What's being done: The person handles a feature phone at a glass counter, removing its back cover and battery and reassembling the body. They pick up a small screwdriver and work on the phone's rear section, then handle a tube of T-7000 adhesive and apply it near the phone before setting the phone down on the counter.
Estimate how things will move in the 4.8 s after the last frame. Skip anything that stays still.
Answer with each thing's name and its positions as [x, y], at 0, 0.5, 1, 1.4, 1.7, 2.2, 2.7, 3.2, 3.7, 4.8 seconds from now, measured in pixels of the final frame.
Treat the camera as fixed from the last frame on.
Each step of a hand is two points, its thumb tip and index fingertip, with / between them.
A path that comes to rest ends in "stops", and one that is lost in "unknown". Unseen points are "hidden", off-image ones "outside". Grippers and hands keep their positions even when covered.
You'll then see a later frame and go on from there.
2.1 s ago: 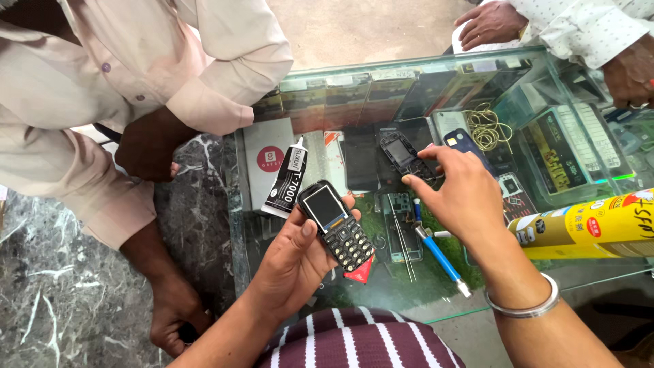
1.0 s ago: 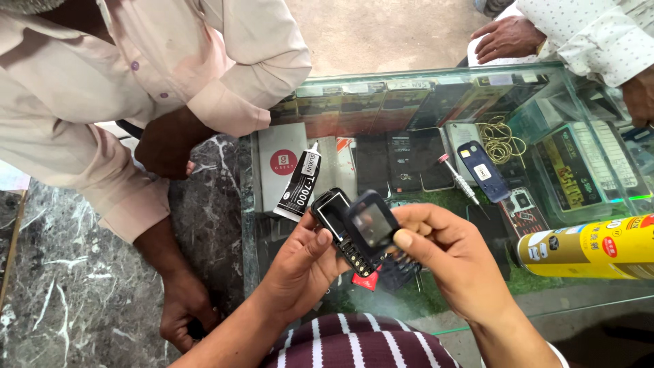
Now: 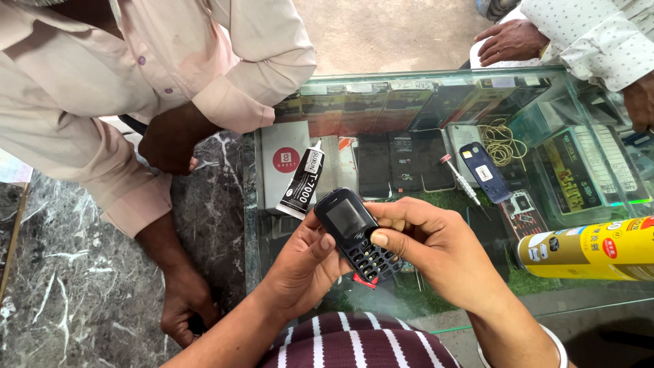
black feature phone body: [350, 235] [350, 236] [350, 228] [350, 225] [351, 227] [340, 244] [329, 257] [326, 252] [335, 229] hidden
dark blue phone front cover: [359, 237] [356, 237] [354, 227] [352, 223] [356, 226] [381, 220] [396, 237] [393, 250] [360, 266] [344, 259]
left hand: [328, 236]/[347, 204] [327, 236]/[346, 203] [339, 235]/[346, 201] [345, 239]/[346, 200] [342, 242]/[345, 202] [338, 265]/[335, 217] [327, 275]/[328, 216] [322, 264]/[312, 216] [356, 273]/[356, 232] [323, 247]/[342, 224]
right hand: [379, 238]/[365, 208] [369, 241]/[361, 205] [368, 230]/[367, 203] [367, 227]/[366, 201] [370, 225]/[368, 199] [409, 217]/[418, 187] [427, 234]/[435, 206] [424, 245]/[426, 217] [358, 303]/[367, 258] [343, 332]/[341, 252]

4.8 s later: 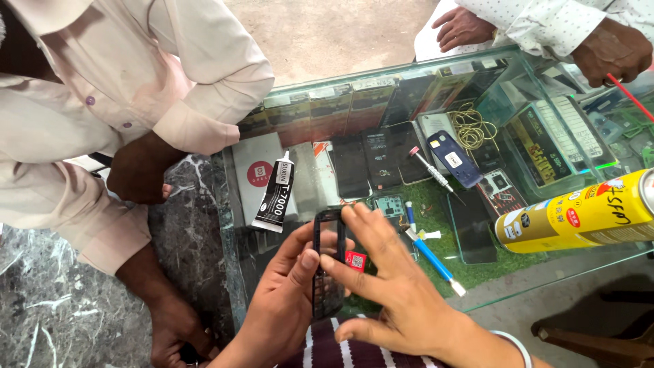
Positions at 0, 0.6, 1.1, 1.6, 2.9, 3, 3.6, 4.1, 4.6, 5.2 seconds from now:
dark blue phone front cover: [328, 264] [329, 244] [323, 254] [335, 257] [324, 248] [315, 244] [318, 241] [326, 243] [338, 244] [325, 238]
left hand: [306, 255]/[323, 229] [331, 267]/[322, 218] [291, 245]/[320, 217] [310, 248]/[329, 224] [303, 241]/[316, 210] [304, 239]/[306, 199] [295, 234]/[312, 202] [295, 232]/[325, 208] [318, 249]/[318, 212] [334, 244]/[310, 197]
right hand: [334, 337]/[321, 258] [350, 304]/[332, 239] [452, 255]/[428, 192] [331, 326]/[322, 240] [343, 269]/[329, 202] [336, 282]/[318, 212] [418, 204]/[406, 201] [383, 269]/[397, 222] [338, 317]/[357, 204] [360, 283]/[367, 232]

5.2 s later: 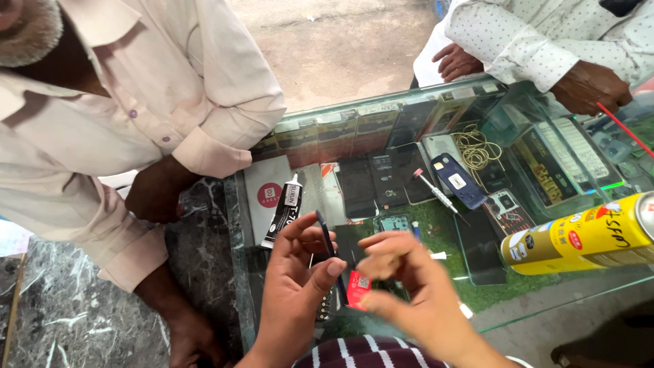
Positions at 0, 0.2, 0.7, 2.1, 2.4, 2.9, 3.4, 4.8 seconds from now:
black feature phone body: [323, 291] [323, 291] [319, 281] [308, 265] [315, 267] [314, 261] stops
dark blue phone front cover: [332, 258] [342, 250] [365, 241] [384, 256] [380, 255] [373, 258] [369, 260] [367, 254]
left hand: [340, 264]/[318, 217] [348, 273]/[326, 221] [315, 295]/[281, 238] [327, 273]/[301, 228] [312, 260]/[303, 233] [308, 277]/[306, 220] [309, 277]/[300, 218] [293, 257]/[298, 213]
right hand: [366, 304]/[373, 252] [361, 279]/[365, 241] [388, 259]/[386, 232] [383, 286]/[379, 240] [383, 281]/[377, 242] [382, 285]/[370, 247] [380, 288]/[366, 253] [364, 297]/[375, 241]

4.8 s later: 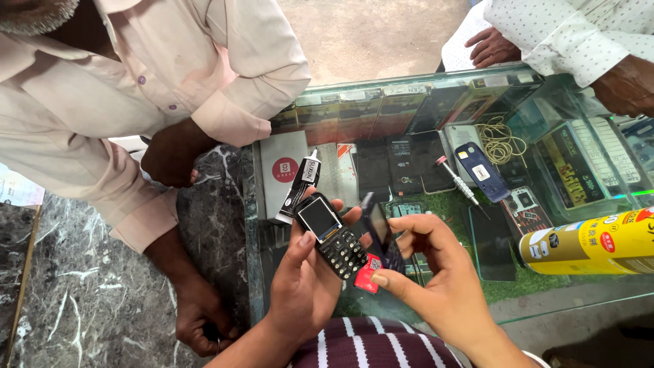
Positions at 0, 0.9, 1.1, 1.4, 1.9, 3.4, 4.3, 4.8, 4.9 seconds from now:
black feature phone body: [331, 236] [339, 237] [339, 238] [342, 240] [356, 262] [372, 246] [354, 269] [351, 263] [351, 263]
dark blue phone front cover: [381, 238] [342, 237] [342, 238] [344, 240] [356, 260] [372, 245] [357, 268] [353, 258] [354, 258]
left hand: [307, 234]/[313, 191] [293, 226]/[325, 194] [304, 228]/[326, 195] [322, 234]/[330, 196] [348, 243]/[360, 224] [352, 263]/[360, 266] [315, 237]/[338, 221] [339, 261]/[336, 241] [342, 266]/[338, 243]
right hand: [374, 281]/[390, 226] [330, 270]/[348, 217] [331, 274]/[349, 218] [331, 279]/[349, 221] [369, 240]/[360, 223] [388, 264]/[385, 272] [390, 287]/[352, 285] [373, 278]/[362, 251] [372, 278]/[366, 252]

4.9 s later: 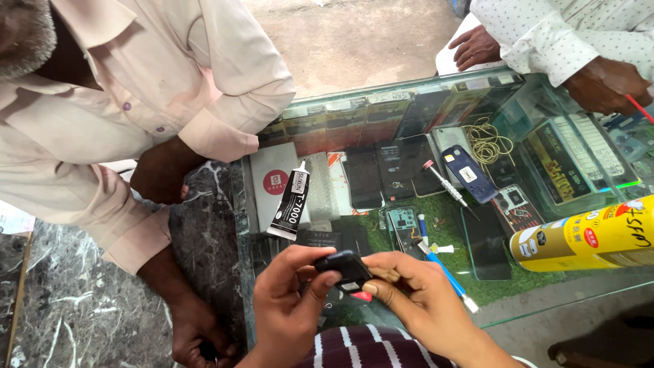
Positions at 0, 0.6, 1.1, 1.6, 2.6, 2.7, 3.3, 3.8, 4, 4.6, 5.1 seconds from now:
black feature phone body: [345, 271] [354, 266] [320, 232] [333, 231] [351, 238] [351, 237] [349, 234] [352, 245] [352, 245] [332, 242] [329, 241]
dark blue phone front cover: [347, 266] [357, 268] [320, 232] [333, 231] [351, 238] [351, 237] [348, 234] [352, 245] [352, 245] [332, 242] [329, 241]
red phone battery: [362, 294] [362, 294] [363, 281] [385, 256] [349, 259] [349, 257] hidden hidden hidden hidden hidden
left hand: [336, 275]/[330, 252] [344, 279]/[341, 259] [312, 245]/[315, 228] [318, 244]/[326, 225] [327, 253]/[342, 230] [328, 254]/[343, 229] [337, 262]/[343, 229] [343, 262]/[323, 221] [344, 264]/[324, 223] [324, 262]/[308, 224] [323, 264]/[307, 225]
right hand: [368, 285]/[360, 259] [382, 274]/[379, 241] [363, 304]/[363, 262] [393, 270]/[392, 260] [358, 261]/[358, 245] [357, 259]/[358, 240] [359, 270]/[350, 248] [368, 257]/[345, 252] [367, 255]/[345, 254] [349, 251]/[327, 248] [348, 250]/[325, 248]

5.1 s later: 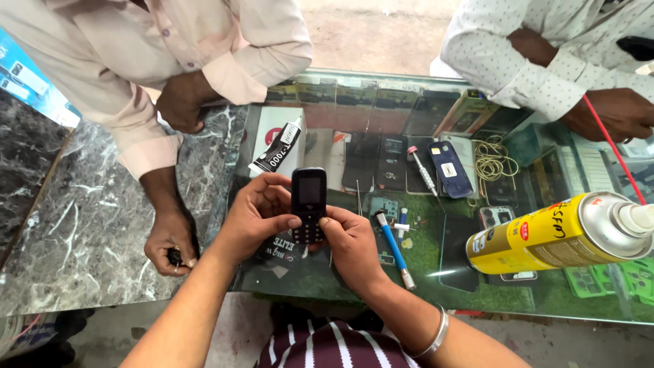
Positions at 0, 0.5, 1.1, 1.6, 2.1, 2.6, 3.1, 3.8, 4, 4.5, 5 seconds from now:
black feature phone body: [309, 205] [327, 207] [343, 208] [342, 206] [350, 195] [369, 192] stops
dark blue phone front cover: [309, 205] [327, 207] [343, 208] [342, 206] [350, 195] [369, 192] stops
left hand: [296, 223]/[293, 186] [316, 218]/[314, 187] [329, 215]/[328, 187] [329, 213]/[331, 186] [331, 208]/[324, 185] [331, 209]/[329, 200] stops
right hand: [324, 219]/[305, 212] [343, 219]/[325, 213] [356, 221]/[345, 213] [361, 219]/[347, 212] [361, 216]/[355, 206] [372, 211]/[380, 207] [372, 210]/[380, 209] [369, 210]/[379, 209] stops

